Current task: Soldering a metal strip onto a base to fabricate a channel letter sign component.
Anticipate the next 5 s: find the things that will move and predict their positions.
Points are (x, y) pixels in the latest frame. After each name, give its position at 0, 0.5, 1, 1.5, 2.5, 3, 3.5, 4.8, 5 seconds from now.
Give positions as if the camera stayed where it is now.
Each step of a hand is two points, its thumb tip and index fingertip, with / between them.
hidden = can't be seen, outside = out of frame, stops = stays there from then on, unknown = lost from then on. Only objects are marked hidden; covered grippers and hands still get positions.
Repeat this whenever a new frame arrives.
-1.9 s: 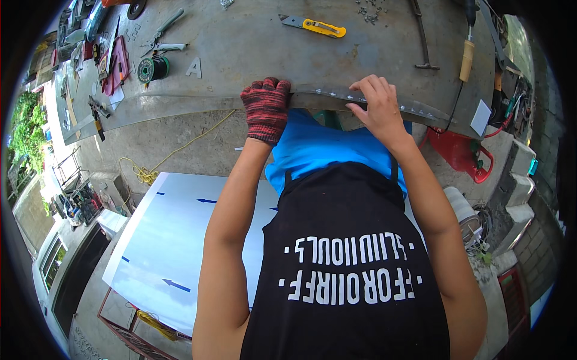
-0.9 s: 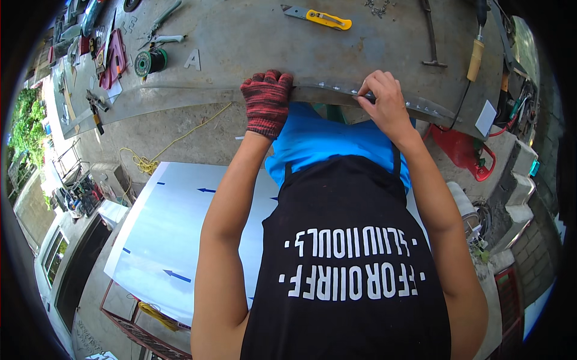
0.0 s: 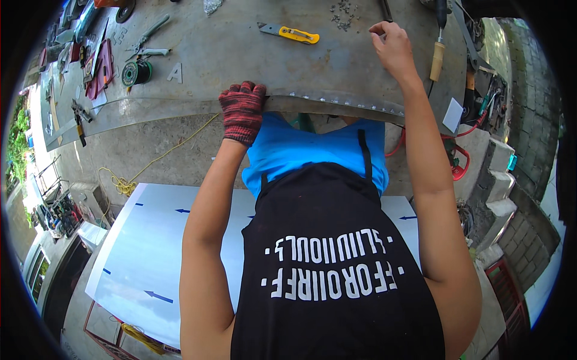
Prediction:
thin metal flux applicator stick: hidden hidden hidden outside outside (370, 4) (315, 35) (287, 67) (287, 66)
right hand: (374, 34)/(373, 29) (368, 30)/(366, 26) (362, 33)/(363, 29) (284, 92)/(285, 90) outside outside (324, 28)/(321, 26) (287, 63)/(286, 62) (288, 60)/(288, 60)

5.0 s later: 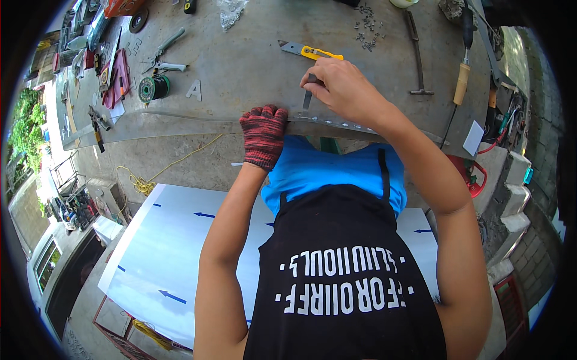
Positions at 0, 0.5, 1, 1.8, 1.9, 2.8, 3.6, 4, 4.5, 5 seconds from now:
soldering iron with wooden handle: (466, 57) (466, 57) (466, 57) (466, 59) (461, 52) (405, 54) (351, 81) stops
thin metal flux applicator stick: (309, 91) (303, 93) outside (430, 9) stops
right hand: (310, 86)/(310, 84) (302, 89)/(305, 87) outside (456, 74)/(471, 78) (451, 69)/(460, 70) (458, 71)/(447, 49) (408, 63)/(392, 55) stops

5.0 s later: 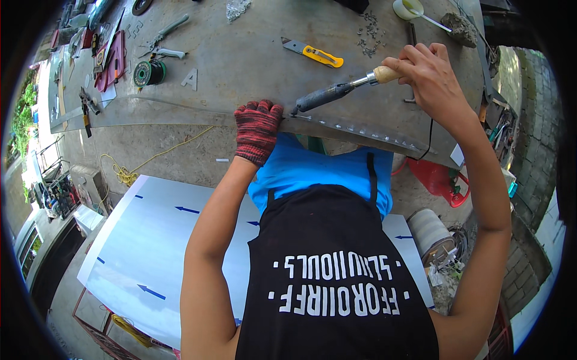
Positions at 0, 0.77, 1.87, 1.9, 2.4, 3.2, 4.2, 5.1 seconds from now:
soldering iron with wooden handle: (356, 84) (356, 84) (356, 88) (355, 88) (353, 87) (354, 88) (410, 55) (461, 59)
right hand: (407, 72)/(388, 61) (405, 73)/(389, 65) (407, 80)/(388, 66) (407, 81)/(388, 67) (409, 75)/(387, 61) (409, 77)/(389, 63) (456, 82)/(446, 60) (454, 81)/(460, 78)

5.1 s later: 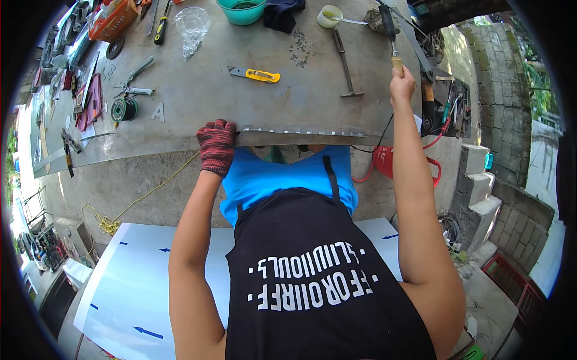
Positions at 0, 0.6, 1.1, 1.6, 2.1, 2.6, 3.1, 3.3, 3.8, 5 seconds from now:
long metal strip with soldered base: (242, 130) (244, 126) (243, 127) (245, 124) (236, 119) (217, 128) (209, 143) (210, 145) (199, 159) (198, 176)
left hand: (230, 134)/(231, 128) (235, 130)/(235, 123) (234, 129)/(233, 124) (236, 128)/(234, 119) (223, 129)/(211, 119) (222, 130)/(222, 126) (185, 125)/(190, 128) (188, 132)/(182, 131) (174, 152)/(156, 140) (170, 152)/(151, 134)
right hand: (393, 69)/(399, 65) (389, 64)/(396, 63) (396, 61)/(400, 59) (326, 123)/(329, 114) (311, 131)/(310, 122) (314, 132)/(311, 130) (302, 137)/(300, 135) (298, 137)/(296, 135) (297, 148)/(290, 146) (296, 161)/(283, 160)

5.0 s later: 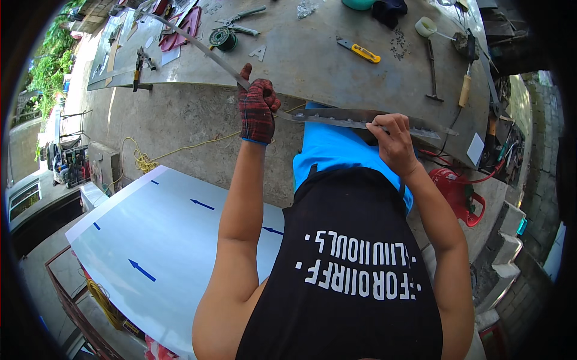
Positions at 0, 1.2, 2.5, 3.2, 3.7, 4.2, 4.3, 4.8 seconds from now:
long metal strip with soldered base: (284, 114) (295, 126) (279, 98) outside outside outside (103, 1) hidden
left hand: (264, 83)/(248, 65) (290, 81)/(290, 60) (271, 32)/(281, 26) (267, 44)/(310, 12) (223, 39)/(251, 21) (161, 73)/(179, 29) (170, 75)/(148, 25) (129, 51)/(129, 0)
right hand: (379, 133)/(371, 125) (386, 125)/(379, 120) (369, 128)/(369, 124) (337, 80)/(346, 80) unknown

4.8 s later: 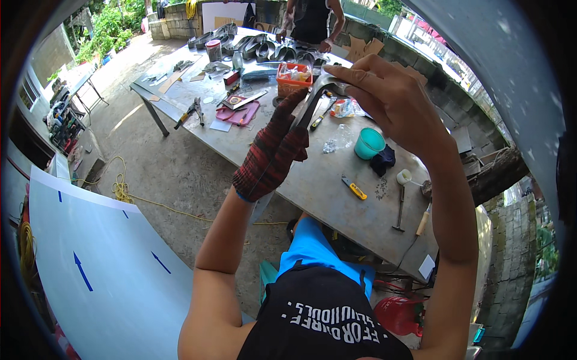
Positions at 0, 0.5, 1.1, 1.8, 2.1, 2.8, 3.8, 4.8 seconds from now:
long metal strip with soldered base: (323, 84) (362, 129) (367, 130) (365, 125) (366, 125) (370, 123) (377, 125) (375, 119)
left hand: (305, 128)/(301, 94) (343, 164)/(351, 130) (344, 166)/(361, 130) (347, 161)/(355, 124) (361, 161)/(359, 123) (364, 152)/(363, 131) (370, 144)/(370, 131) (384, 135)/(377, 133)
right hand: (349, 93)/(332, 73) (380, 140)/(375, 128) (378, 144)/(375, 130) (371, 144)/(372, 126) (370, 148)/(372, 127) (389, 153)/(387, 129) (392, 152)/(392, 131) (377, 151)/(383, 125)

